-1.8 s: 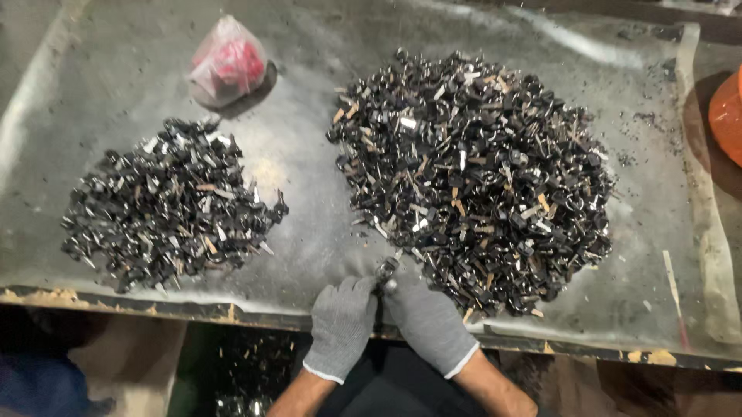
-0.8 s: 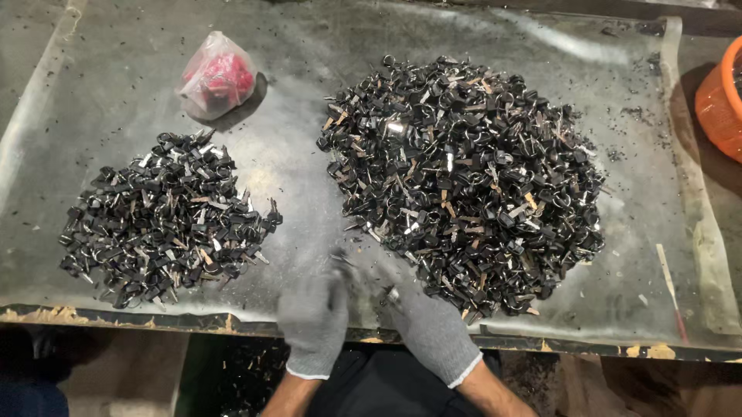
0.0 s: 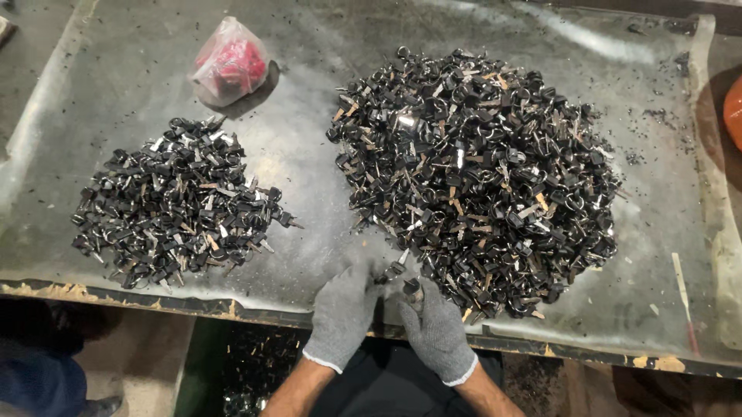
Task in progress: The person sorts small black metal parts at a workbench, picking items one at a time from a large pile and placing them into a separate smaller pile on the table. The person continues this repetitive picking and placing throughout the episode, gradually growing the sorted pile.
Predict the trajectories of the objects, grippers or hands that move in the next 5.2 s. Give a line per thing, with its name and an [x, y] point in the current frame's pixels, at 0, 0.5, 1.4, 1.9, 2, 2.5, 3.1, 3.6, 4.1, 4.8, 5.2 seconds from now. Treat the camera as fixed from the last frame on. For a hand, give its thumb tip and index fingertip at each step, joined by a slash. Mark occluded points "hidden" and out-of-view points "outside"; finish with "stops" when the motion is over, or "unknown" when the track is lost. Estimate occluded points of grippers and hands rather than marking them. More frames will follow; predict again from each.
black-headed keys on a ring: [392, 270] [389, 273] [380, 277] [378, 278] [379, 274] [382, 286] [387, 278] hidden hidden hidden hidden
small silver metal tool: [412, 288] [387, 289] [397, 280] [400, 272] [389, 290] [391, 296] [390, 294] [382, 309] [389, 286] stops
left hand: [379, 288]/[368, 273] [371, 290]/[376, 281] [372, 296]/[368, 259] [375, 293]/[370, 264] [371, 300]/[371, 283] [374, 303]/[369, 301] [379, 297]/[375, 296] [390, 282]/[391, 271] [372, 292]/[374, 277] [374, 287]/[377, 276] [373, 294]/[378, 282]
right hand: [401, 302]/[417, 273] [395, 299]/[412, 265] [390, 299]/[403, 283] [393, 283]/[400, 261] [394, 293]/[402, 254] [383, 317]/[394, 296] [388, 306]/[398, 285] [383, 318]/[388, 309] [393, 293]/[406, 268] [394, 295]/[408, 286] [395, 305]/[412, 266]

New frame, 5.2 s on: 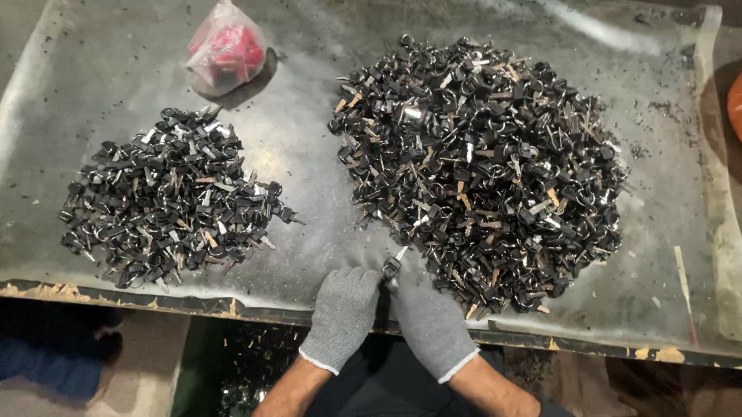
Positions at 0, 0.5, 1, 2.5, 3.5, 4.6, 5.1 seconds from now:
black-headed keys on a ring: [391, 268] [385, 274] [381, 266] [389, 278] [392, 288] [389, 274] [379, 270]
small silver metal tool: [393, 285] [393, 280] [391, 291] [390, 301] [406, 296] [394, 285] [397, 284]
left hand: [374, 289]/[379, 277] [374, 289]/[377, 284] [367, 285]/[365, 255] [374, 300]/[371, 297] [378, 296]/[373, 293] [375, 294]/[375, 289] [364, 291]/[356, 291]
right hand: [397, 300]/[413, 260] [398, 293]/[409, 273] [399, 302]/[409, 274] [410, 305]/[412, 289] [412, 314]/[417, 303] [408, 293]/[416, 267] [393, 296]/[400, 261]

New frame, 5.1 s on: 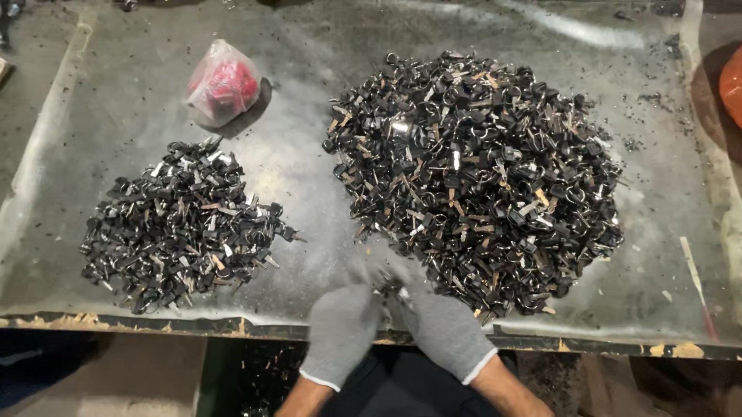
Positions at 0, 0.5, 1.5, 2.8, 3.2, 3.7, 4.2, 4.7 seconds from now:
black-headed keys on a ring: hidden hidden [377, 295] [390, 291] [385, 288] [392, 288] stops
small silver metal tool: [403, 294] [415, 305] [400, 321] [398, 303] [395, 298] stops
left hand: [372, 303]/[364, 304] [405, 246]/[393, 242] [380, 299]/[370, 263] [381, 308]/[381, 299] [380, 303]/[384, 291] [377, 304]/[379, 292] [380, 302]/[373, 285] [379, 305]/[381, 294]
right hand: [400, 307]/[405, 271] [411, 322]/[424, 279] [405, 336]/[412, 317] [402, 322]/[403, 270] [405, 311]/[414, 289] [396, 312]/[408, 297] [404, 307]/[405, 268] [397, 313]/[407, 294]

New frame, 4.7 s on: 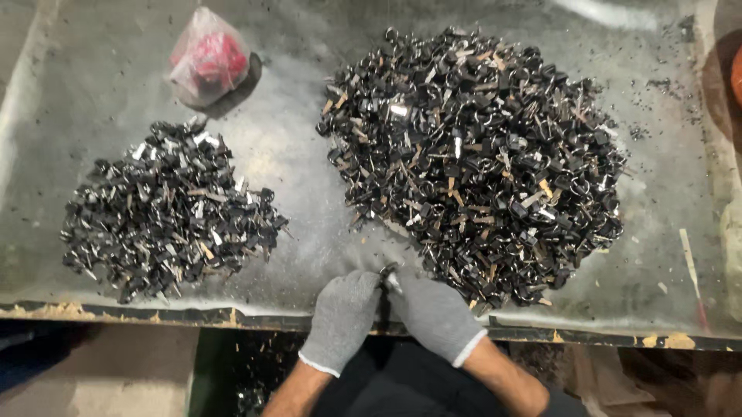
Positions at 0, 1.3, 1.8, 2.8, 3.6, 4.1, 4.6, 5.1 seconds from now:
black-headed keys on a ring: hidden hidden [397, 275] [389, 270] [382, 267] [389, 271] hidden hidden
black-headed keys on a ring: hidden hidden hidden hidden hidden hidden [398, 266] [382, 264]
small silver metal tool: [393, 281] [401, 287] [390, 287] [395, 283] [390, 278] [391, 290] [373, 307] [393, 283]
left hand: [373, 293]/[375, 282] [377, 289]/[372, 283] [373, 297]/[386, 274] [371, 290]/[375, 273] [370, 293]/[373, 280] [374, 295]/[372, 291] [388, 270]/[397, 253] [376, 287]/[376, 275]
right hand: [391, 301]/[402, 282] [407, 302]/[404, 265] [401, 296]/[408, 291] [390, 302]/[405, 255] [391, 294]/[400, 258] [399, 294]/[408, 254] [381, 323]/[390, 309] [390, 298]/[392, 247]

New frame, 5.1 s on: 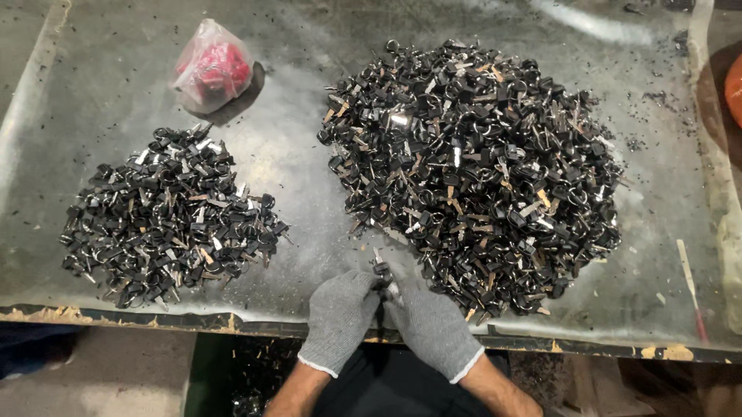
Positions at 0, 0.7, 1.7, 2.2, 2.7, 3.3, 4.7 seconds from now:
left hand: [375, 294]/[375, 282] [378, 294]/[379, 283] [375, 302]/[370, 298] [372, 293]/[365, 297] [356, 224]/[351, 202] [372, 292]/[375, 278] [372, 297]/[379, 283]
right hand: [389, 306]/[392, 254] [400, 299]/[408, 279] [408, 308]/[414, 259] [398, 300]/[412, 269] [400, 311]/[408, 266] [395, 303]/[406, 267] [408, 292]/[417, 267]

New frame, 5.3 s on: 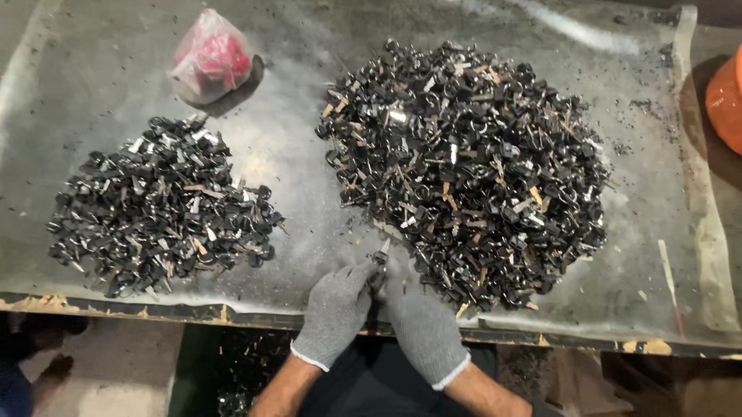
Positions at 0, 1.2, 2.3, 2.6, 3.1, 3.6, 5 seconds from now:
black-headed keys on a ring: [379, 259] [389, 273] hidden hidden hidden hidden hidden
left hand: [364, 287]/[374, 267] [373, 295]/[371, 296] [373, 286]/[367, 270] [368, 292]/[368, 279] [369, 291]/[370, 283] [366, 292]/[369, 286] [370, 301]/[365, 298]
right hand: [387, 296]/[399, 259] [395, 293]/[402, 280] [391, 306]/[413, 261] [385, 302]/[388, 251] [391, 303]/[388, 252] [396, 300]/[402, 267] [397, 306]/[402, 290]

